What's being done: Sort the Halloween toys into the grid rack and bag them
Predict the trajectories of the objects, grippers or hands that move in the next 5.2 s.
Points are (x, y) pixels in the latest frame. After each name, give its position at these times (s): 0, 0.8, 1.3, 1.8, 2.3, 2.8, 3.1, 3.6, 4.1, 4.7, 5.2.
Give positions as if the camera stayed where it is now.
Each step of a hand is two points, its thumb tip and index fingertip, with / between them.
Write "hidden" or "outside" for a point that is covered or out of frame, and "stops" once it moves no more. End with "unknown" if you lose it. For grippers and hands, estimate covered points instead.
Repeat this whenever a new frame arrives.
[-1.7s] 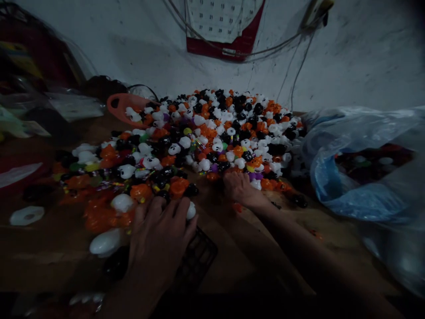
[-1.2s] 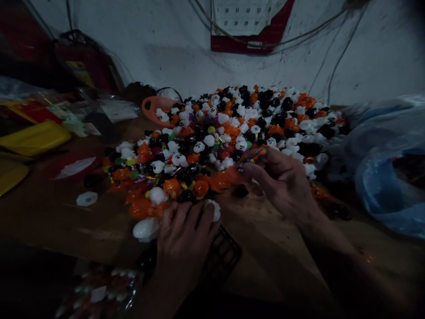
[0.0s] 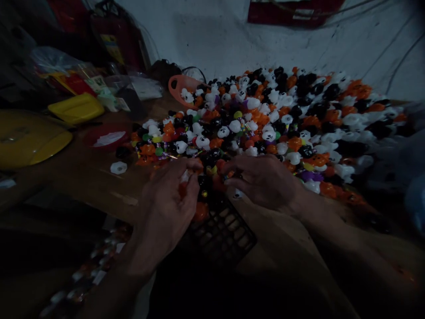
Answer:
black plastic grid rack: (220, 230) (220, 230) (220, 230) (220, 230) (220, 230) (220, 230) (220, 230) (220, 230) (219, 221) (224, 213) (230, 211)
orange pumpkin toy with yellow collar: hidden hidden hidden hidden hidden hidden hidden (325, 155) (239, 225) (212, 229) (211, 231)
left hand: (194, 175)/(202, 166) (205, 178)/(203, 173) (207, 177)/(204, 174) (206, 169)/(204, 163) (226, 195)/(230, 160) unknown

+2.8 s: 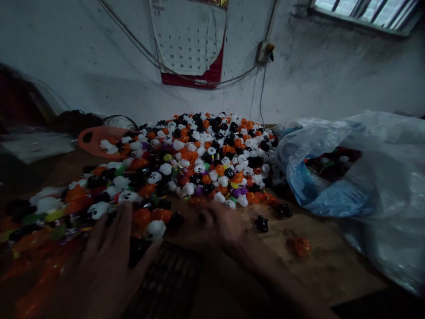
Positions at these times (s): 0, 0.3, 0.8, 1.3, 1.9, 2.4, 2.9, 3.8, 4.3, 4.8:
black plastic grid rack: (169, 279) (169, 279) (169, 279) (159, 301) (165, 281) (176, 270) (176, 269) (181, 267) (163, 293) (163, 293)
orange pumpkin toy with yellow collar: hidden hidden (240, 175) (174, 290) (144, 318) outside (147, 314) outside outside outside
right hand: (205, 210)/(204, 211) (231, 188)/(237, 191) (236, 183)/(242, 183) outside outside outside outside outside outside/(151, 312) (181, 268)/(176, 266)

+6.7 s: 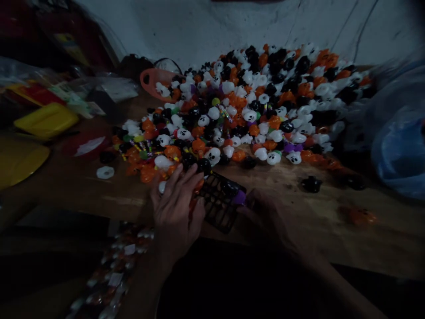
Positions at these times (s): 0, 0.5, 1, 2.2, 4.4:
black toy with purple collar: (233, 192) (243, 188) (239, 184) (239, 185) hidden
left hand: (201, 200)/(204, 176) (198, 200)/(200, 178) (199, 200)/(202, 180) (196, 201)/(200, 180) (206, 188)/(211, 177)
right hand: (244, 209)/(249, 210) (241, 205)/(234, 206) (237, 205)/(233, 208) (230, 205)/(227, 204) (226, 114)/(229, 118)

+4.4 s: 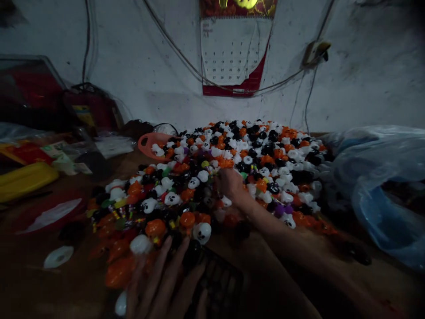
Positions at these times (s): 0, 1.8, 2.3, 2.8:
white ghost stick toy: hidden hidden (230, 224) (243, 257)

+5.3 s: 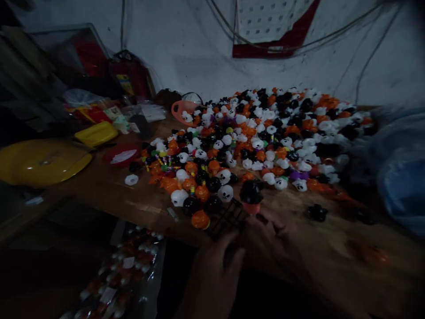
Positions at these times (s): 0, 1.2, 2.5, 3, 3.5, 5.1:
black toy with orange collar: (251, 195) (243, 189) hidden hidden hidden hidden
right hand: (250, 218)/(241, 213) (252, 205)/(247, 204) unknown

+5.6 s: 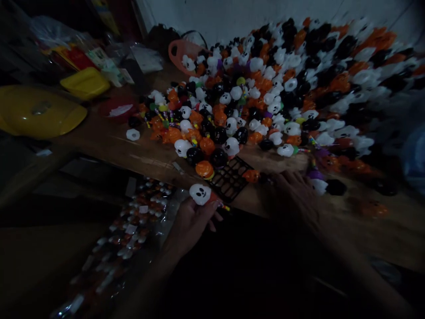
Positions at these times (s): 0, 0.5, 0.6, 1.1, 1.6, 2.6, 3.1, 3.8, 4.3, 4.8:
black plastic grid rack: (227, 177) (227, 177) (227, 177) (226, 176) (230, 173) (228, 175) (242, 171) stops
white ghost toy with orange collar: (201, 194) (210, 194) (220, 189) (230, 176) (219, 182) stops
orange pumpkin toy with black collar: (252, 176) (252, 177) (252, 177) (252, 177) (252, 177) (230, 170) (234, 166) stops
white ghost toy with green collar: (286, 151) (286, 151) (286, 151) (286, 151) (286, 151) (286, 151) (286, 151) (286, 151) (256, 154) (242, 160)
left hand: (218, 200)/(216, 202) (222, 207)/(220, 193) (216, 205)/(215, 191) (215, 194)/(215, 185) (213, 194)/(214, 190) (216, 191)/(215, 191) (221, 195)/(225, 179) (232, 170)/(246, 153) (239, 169)/(241, 147) (232, 174)/(237, 160)
right hand: (280, 189)/(270, 180) (225, 209)/(217, 212) (230, 206)/(224, 203) (221, 189)/(220, 186) (223, 193)/(220, 191) (232, 180)/(231, 175) (232, 181)/(226, 175) (307, 146)/(300, 148) (265, 170)/(260, 168) (243, 170)/(240, 170)

